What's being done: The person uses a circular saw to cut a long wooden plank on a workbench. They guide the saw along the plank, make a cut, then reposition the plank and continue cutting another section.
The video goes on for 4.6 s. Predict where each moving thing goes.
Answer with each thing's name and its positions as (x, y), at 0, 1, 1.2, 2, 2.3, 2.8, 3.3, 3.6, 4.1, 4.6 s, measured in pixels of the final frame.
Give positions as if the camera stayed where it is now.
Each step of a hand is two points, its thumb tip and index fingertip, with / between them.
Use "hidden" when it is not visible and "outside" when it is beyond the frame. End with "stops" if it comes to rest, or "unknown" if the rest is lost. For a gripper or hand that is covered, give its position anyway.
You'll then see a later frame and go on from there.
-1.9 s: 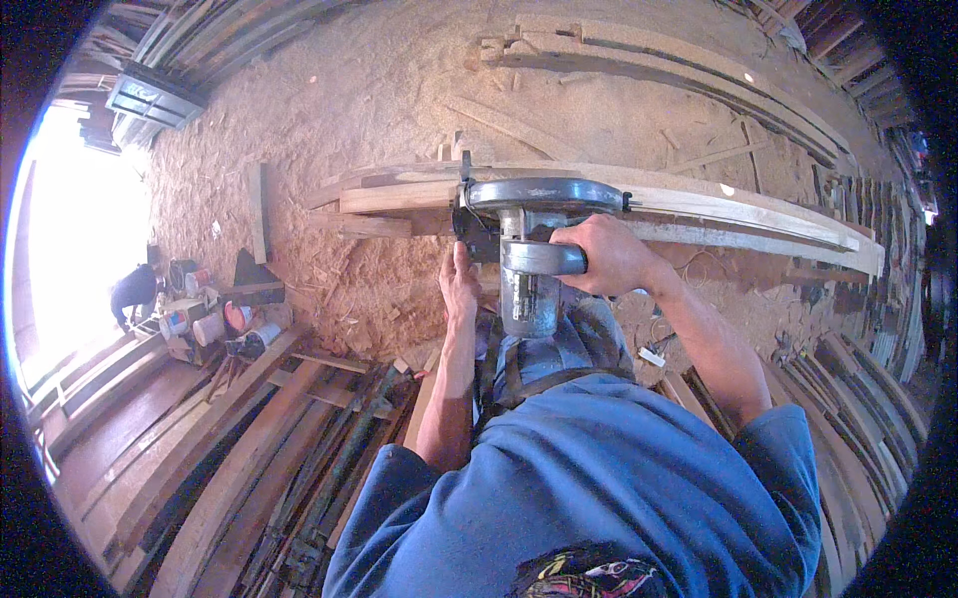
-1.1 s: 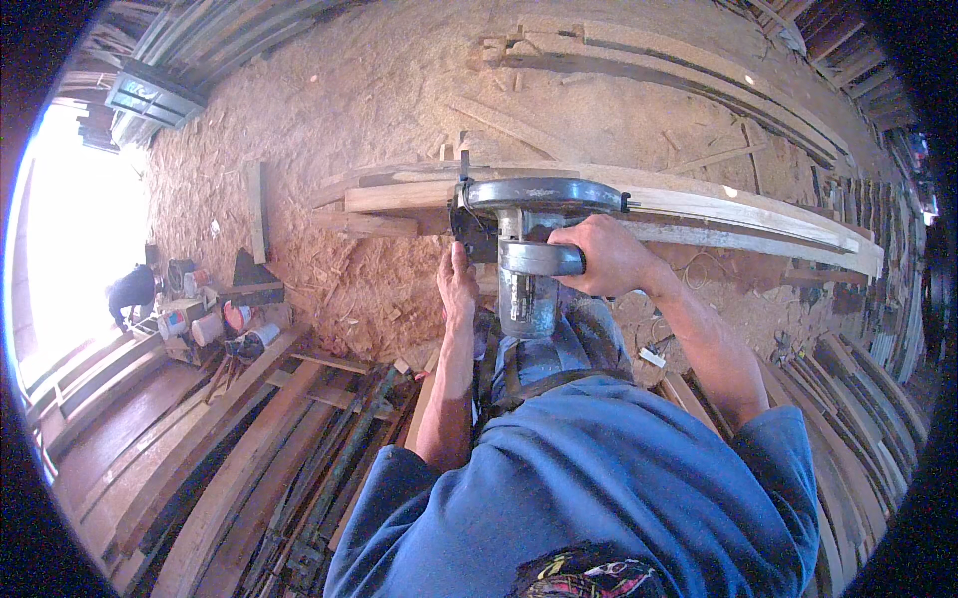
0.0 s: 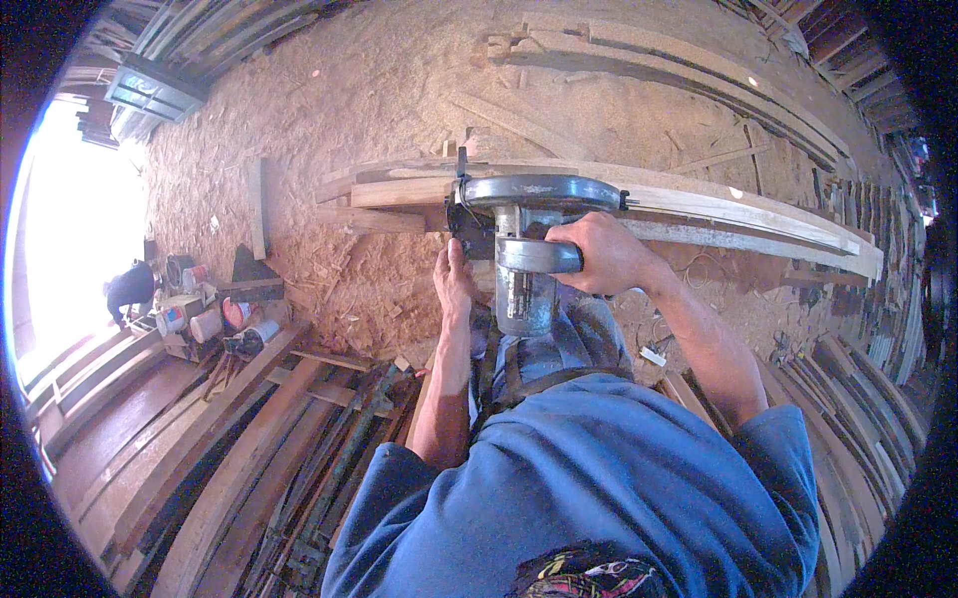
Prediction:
silver circular saw: (527, 232) (532, 230) (534, 227) (534, 215) stops
left hand: (452, 241)/(463, 243) (461, 238)/(472, 243) (462, 235)/(471, 239) (465, 231)/(471, 232) (474, 232)/(467, 229) (472, 226)/(476, 227) stops
right hand: (556, 279)/(553, 257) (565, 274)/(559, 251) (563, 269)/(559, 248) (567, 262)/(567, 243) (564, 266)/(566, 244) (565, 257)/(569, 238) (565, 260)/(565, 238) stops

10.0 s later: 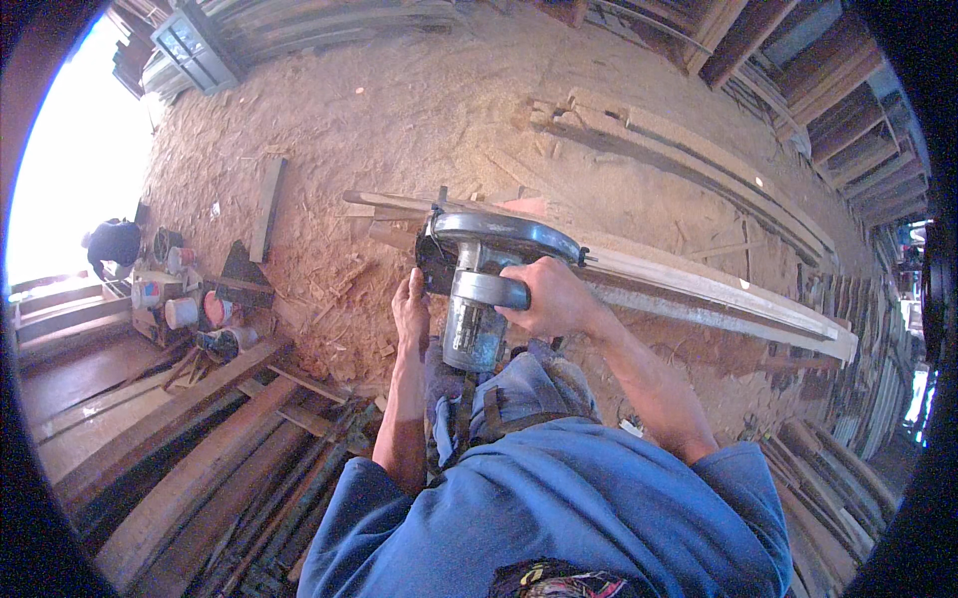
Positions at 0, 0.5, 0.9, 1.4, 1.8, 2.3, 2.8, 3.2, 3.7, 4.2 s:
silver circular saw: (482, 268) (480, 267) (478, 267) (475, 267) (473, 267) (459, 265) (454, 264) (448, 264) (440, 264) (366, 337)
left hand: (415, 268)/(429, 279) (411, 269)/(427, 280) (409, 268)/(425, 276) (407, 267)/(424, 275) (404, 267)/(419, 271) (394, 268)/(407, 268) (389, 269)/(405, 268) (390, 269)/(404, 268) (385, 275)/(397, 273) (377, 313)/(385, 312)
right hand: (503, 308)/(508, 296) (502, 309)/(504, 295) (502, 313)/(496, 294) (497, 310)/(494, 293) (493, 309)/(494, 294) (489, 311)/(488, 298) (484, 309)/(482, 296) (481, 312)/(479, 298) (467, 312)/(462, 297) (411, 416)/(392, 388)

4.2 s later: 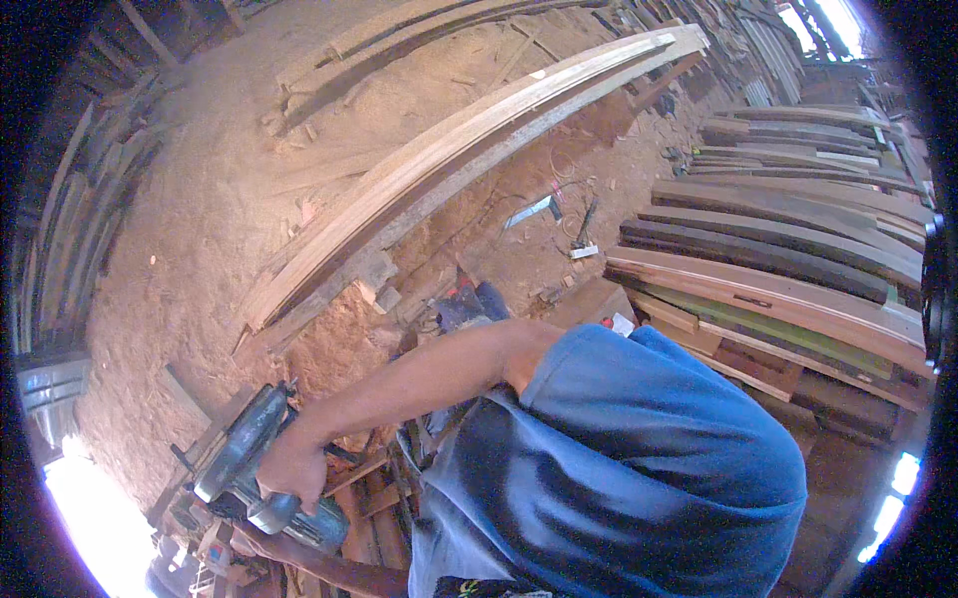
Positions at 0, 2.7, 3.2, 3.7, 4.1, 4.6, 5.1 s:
silver circular saw: (260, 472) (704, 137) (710, 121) (715, 121) (718, 115) (715, 110) (711, 105)
long wooden plank: (448, 147) hidden (564, 16) (559, 89) (551, 97) (570, 79) (559, 76)
right hand: (311, 507)/(288, 499) (706, 135)/(706, 136) (709, 124)/(708, 125) (711, 125)/(709, 126) (709, 119)/(707, 120) (706, 112)/(704, 112) (696, 104)/(693, 103)

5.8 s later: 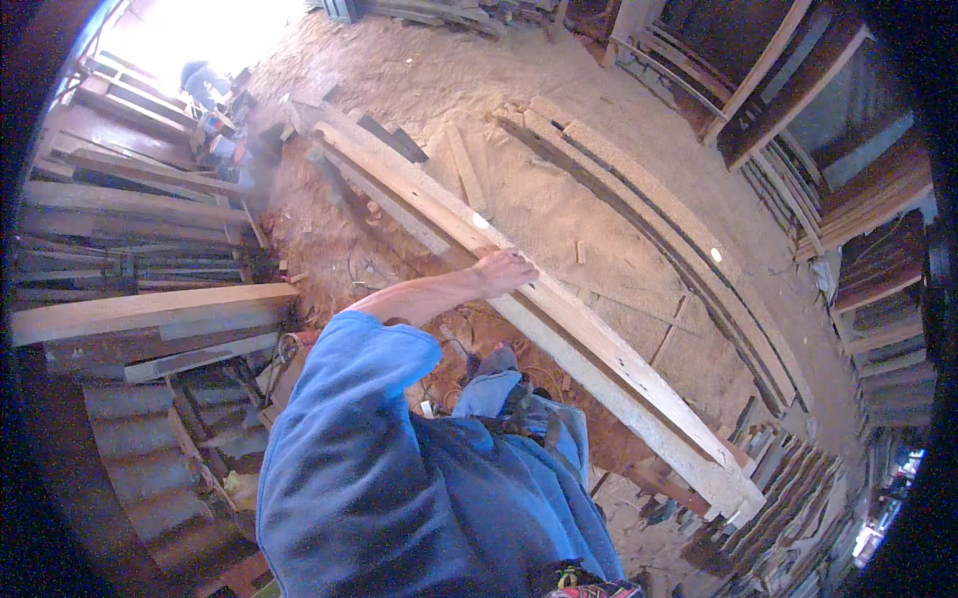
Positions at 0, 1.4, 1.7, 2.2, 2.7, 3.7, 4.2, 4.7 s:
silver circular saw: hidden (704, 515) (703, 502) (687, 492) stops
long wooden plank: (515, 275) (622, 389) (642, 412) stops
left hand: (519, 280)/(534, 273) (612, 398)/(626, 378) (637, 455)/(629, 441) (649, 468)/(632, 466) stops
right hand: (590, 480)/(598, 478) (694, 545)/(709, 536) (695, 539)/(708, 515) (687, 535)/(693, 520) (690, 527)/(695, 519) stops

